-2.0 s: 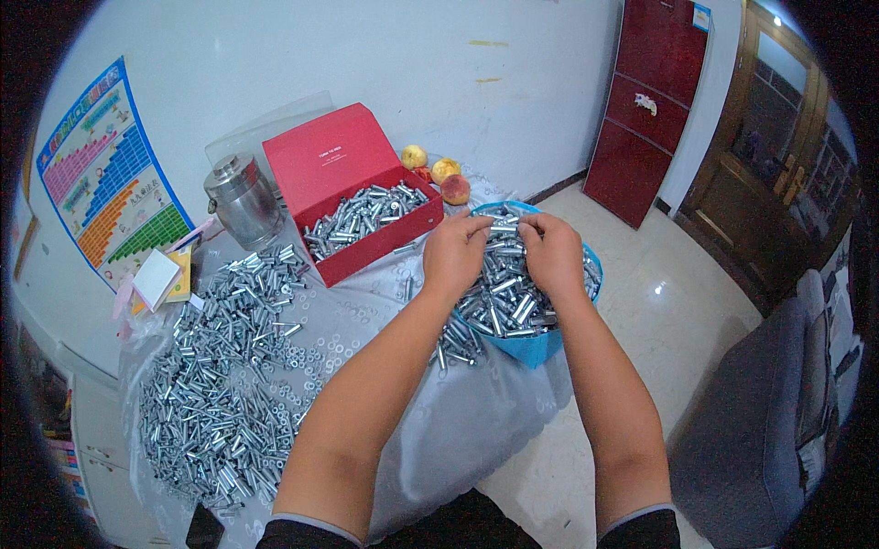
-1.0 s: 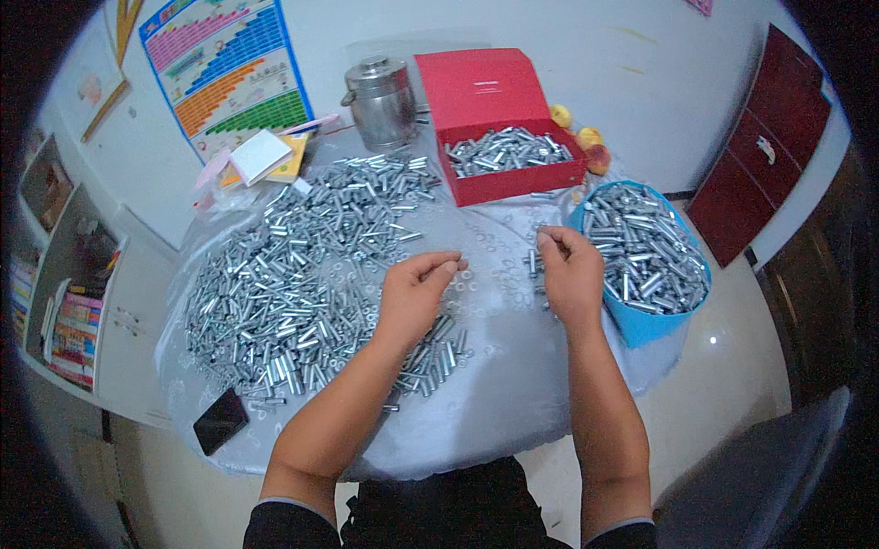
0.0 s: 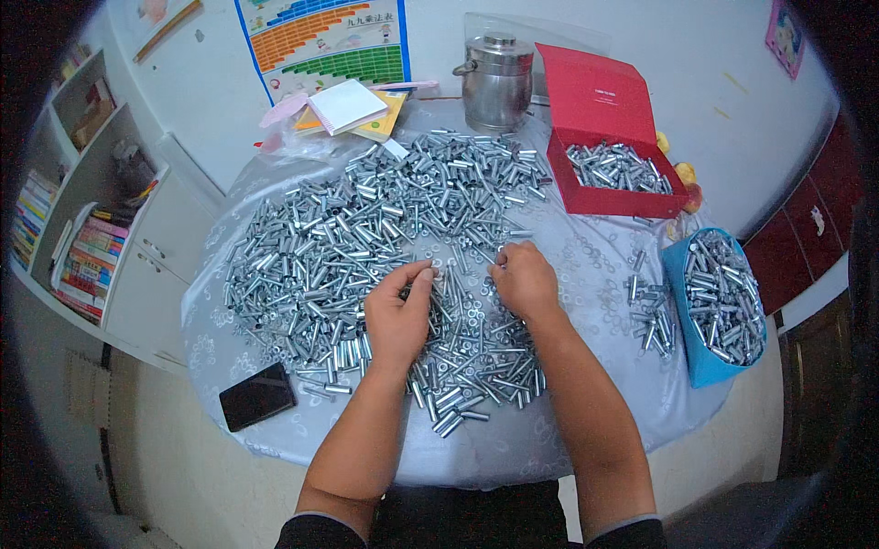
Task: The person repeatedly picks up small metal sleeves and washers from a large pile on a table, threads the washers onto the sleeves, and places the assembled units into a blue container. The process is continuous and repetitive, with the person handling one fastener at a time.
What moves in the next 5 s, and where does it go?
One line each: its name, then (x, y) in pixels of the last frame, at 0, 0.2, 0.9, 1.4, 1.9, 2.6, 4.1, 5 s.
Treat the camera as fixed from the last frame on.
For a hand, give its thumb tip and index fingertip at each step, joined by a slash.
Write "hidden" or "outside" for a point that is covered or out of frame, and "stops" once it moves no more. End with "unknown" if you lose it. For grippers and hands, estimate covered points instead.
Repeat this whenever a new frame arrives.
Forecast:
threaded steel bolt: hidden (512, 278) (504, 264) (522, 265) (497, 288) (495, 303) (479, 277) (498, 288)
silver metal sleeve: hidden hidden hidden (481, 257) (470, 267) (492, 289) (481, 274) (499, 287)
left hand: (427, 274)/(429, 266) (431, 275)/(430, 265) (476, 250)/(473, 237) (472, 248)/(480, 255) (464, 270)/(467, 255) (487, 296)/(494, 295) (471, 284)/(474, 274) (483, 295)/(487, 283)
right hand: (496, 271)/(505, 264) (510, 281)/(520, 278) (516, 275)/(523, 273) (532, 281)/(535, 280) (513, 302)/(520, 300) (495, 318)/(513, 313) (525, 271)/(518, 280) (527, 276)/(520, 287)

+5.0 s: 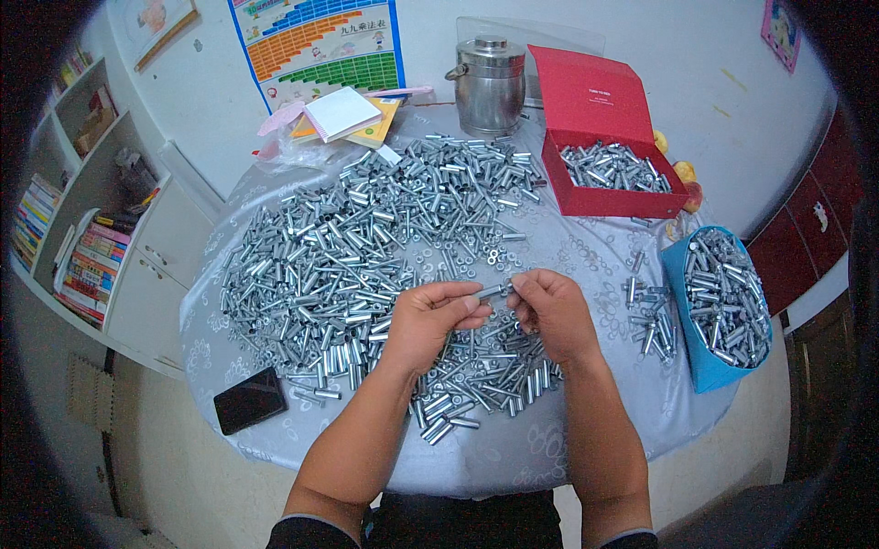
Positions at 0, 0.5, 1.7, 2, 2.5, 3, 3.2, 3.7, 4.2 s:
threaded steel bolt: (489, 292) (493, 291) (469, 271) (472, 273) (485, 284) (489, 287) (487, 285) (472, 272) (477, 277)
silver metal sleeve: (490, 291) (496, 290) (469, 271) (472, 273) (485, 284) (489, 287) (487, 285) (472, 272) (477, 277)
small metal washer: (510, 285) (508, 282) (481, 264) (484, 265) (498, 279) (501, 281) (500, 280) (483, 265) (488, 271)
small lock washer: hidden hidden hidden hidden (512, 279) (508, 278) (504, 279) (486, 263) (491, 270)
left hand: (473, 300)/(478, 288) (477, 301)/(484, 290) (449, 279)/(460, 272) (451, 280)/(461, 273) (464, 289)/(474, 283) (467, 292)/(478, 287) (466, 289)/(477, 284) (455, 282)/(465, 273) (457, 284)/(465, 277)
right hand: (518, 279)/(511, 291) (514, 279)/(508, 279) (508, 305)/(516, 298) (501, 311)/(509, 303) (521, 273)/(518, 273) (516, 278)/(509, 277) (512, 281)/(506, 279) (500, 293)/(504, 287) (500, 288)/(504, 285)

